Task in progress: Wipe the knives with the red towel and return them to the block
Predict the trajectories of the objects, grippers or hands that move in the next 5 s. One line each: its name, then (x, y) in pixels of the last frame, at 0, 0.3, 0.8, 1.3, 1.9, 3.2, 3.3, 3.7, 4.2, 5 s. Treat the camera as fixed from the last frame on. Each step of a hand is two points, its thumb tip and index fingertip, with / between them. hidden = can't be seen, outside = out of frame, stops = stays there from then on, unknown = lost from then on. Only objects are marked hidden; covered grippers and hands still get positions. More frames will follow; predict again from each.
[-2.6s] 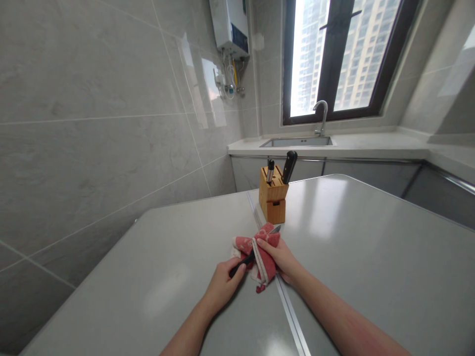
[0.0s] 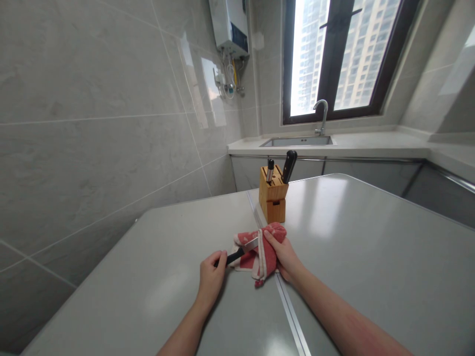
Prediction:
small black-handled knife: (243, 250) (237, 239) (255, 250) (254, 247) (258, 244) (261, 237) (262, 239) (259, 238) stops
red towel with white trim: (263, 253) (262, 250) (256, 258) (257, 258) (256, 258) (255, 260) (257, 259) (255, 261) stops
left hand: (226, 251)/(225, 267) (220, 248)/(221, 263) (244, 265)/(248, 270) (240, 261)/(246, 264) (245, 266)/(251, 260) (248, 269)/(245, 277) (246, 266)/(245, 277) (248, 271)/(248, 278) stops
right hand: (267, 232)/(264, 233) (270, 229)/(267, 230) (253, 248)/(251, 246) (255, 244)/(254, 241) (252, 251)/(250, 247) (251, 249)/(251, 248) (255, 243)/(254, 244) (248, 262)/(248, 255) (248, 258)/(247, 257) (246, 266)/(245, 257)

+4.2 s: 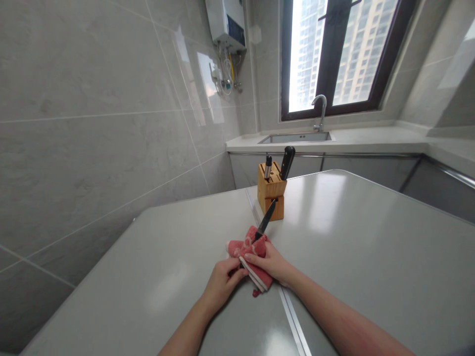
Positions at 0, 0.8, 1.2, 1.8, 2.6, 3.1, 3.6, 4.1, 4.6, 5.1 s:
small black-handled knife: (258, 235) (255, 235) (256, 235) (257, 232) (257, 233) (261, 235) (255, 244) (253, 244) (244, 245) (222, 231)
red towel with white trim: (253, 258) (251, 260) (251, 260) (251, 260) (253, 260) (255, 258) (257, 256) (257, 255) (260, 251) (262, 243)
left hand: (248, 269)/(247, 275) (248, 271)/(246, 277) (248, 270)/(247, 275) (243, 266)/(245, 260) (245, 267)/(244, 265) (242, 264)/(244, 265) (237, 260)/(237, 273) (239, 261)/(238, 266) (219, 253)/(221, 263) (194, 246)/(200, 255)
right hand: (246, 255)/(246, 254) (244, 263)/(243, 255) (244, 257)/(244, 254) (245, 264)/(244, 254) (245, 266)/(242, 256) (251, 247)/(250, 243) (260, 233)/(257, 235) (261, 231)/(258, 235) (267, 224)/(264, 229) (274, 221)/(271, 225)

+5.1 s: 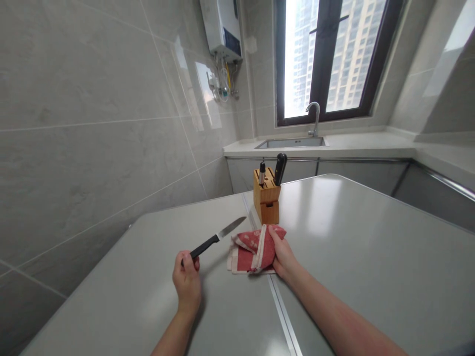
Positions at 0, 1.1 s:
small black-handled knife: (217, 237) (268, 144)
left hand: (189, 253)/(195, 262) (270, 145)/(261, 151)

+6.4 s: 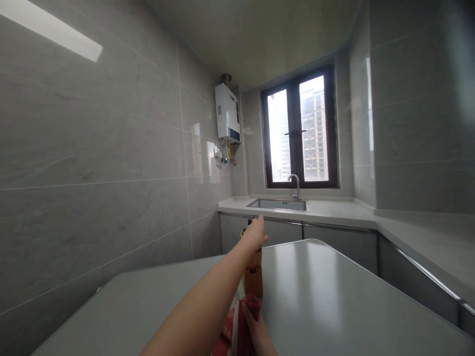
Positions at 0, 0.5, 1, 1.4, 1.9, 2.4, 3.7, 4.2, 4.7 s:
black-handled cleaver: (260, 240) (258, 228) (233, 198) (176, 277) (204, 315) (214, 304) (226, 318) (224, 309) (231, 312)
red towel with white trim: (239, 327) (234, 330) (233, 333) (230, 325) (225, 332) (226, 329) (248, 323) (248, 322) (230, 342)
left hand: (267, 239)/(264, 220) (263, 212)/(263, 204) (198, 181)/(188, 172) (97, 292)/(95, 289) (146, 325)/(146, 319) (164, 331)/(161, 326) outside (201, 355)/outside outside
right hand: (245, 304)/(242, 305) (244, 304)/(243, 301) (243, 303)/(240, 306) (241, 311)/(235, 306) (243, 309)/(234, 308) (243, 312)/(235, 307) (252, 297)/(248, 295) (261, 292)/(249, 297) (227, 339)/(227, 326)

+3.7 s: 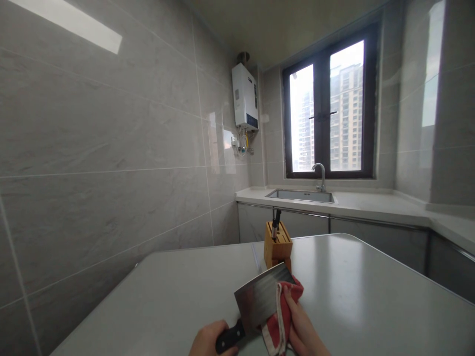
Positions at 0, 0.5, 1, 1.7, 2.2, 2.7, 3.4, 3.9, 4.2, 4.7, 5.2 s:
black-handled cleaver: (255, 305) (253, 296) (260, 299) (264, 299) (260, 298) (261, 299) (268, 302) (267, 301) (267, 302) (265, 303) (263, 304)
red towel with white trim: (281, 313) (280, 312) (265, 331) (268, 330) (266, 324) (264, 318) (262, 322) (263, 320) (272, 311) (281, 303) (288, 301)
left hand: (232, 348)/(231, 344) (234, 337)/(230, 338) (240, 341)/(234, 347) (240, 345)/(236, 347) (237, 337)/(232, 342) (237, 339)/(233, 341) (235, 352)/(239, 342) (238, 347)/(239, 343) stops
right hand: (284, 288)/(279, 286) (293, 284)/(280, 288) (262, 328)/(260, 314) (265, 306)/(259, 307) (270, 312)/(264, 302) (262, 316)/(266, 315) (258, 328)/(258, 315) (264, 311)/(261, 304) (275, 295)/(271, 293) (283, 289)/(282, 282) (289, 286)/(288, 281)

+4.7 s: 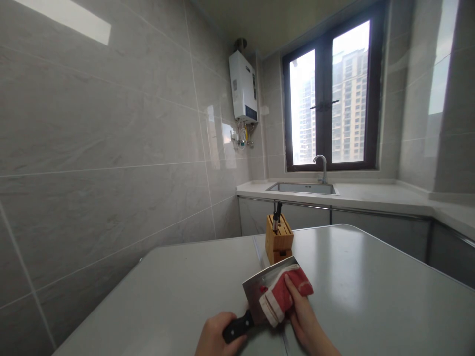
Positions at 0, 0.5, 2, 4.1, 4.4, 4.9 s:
red towel with white trim: (283, 294) (290, 291) (271, 306) stops
right hand: (284, 280)/(283, 274) (290, 277)/(290, 272) (270, 296)/(267, 291) (270, 293)/(268, 285) stops

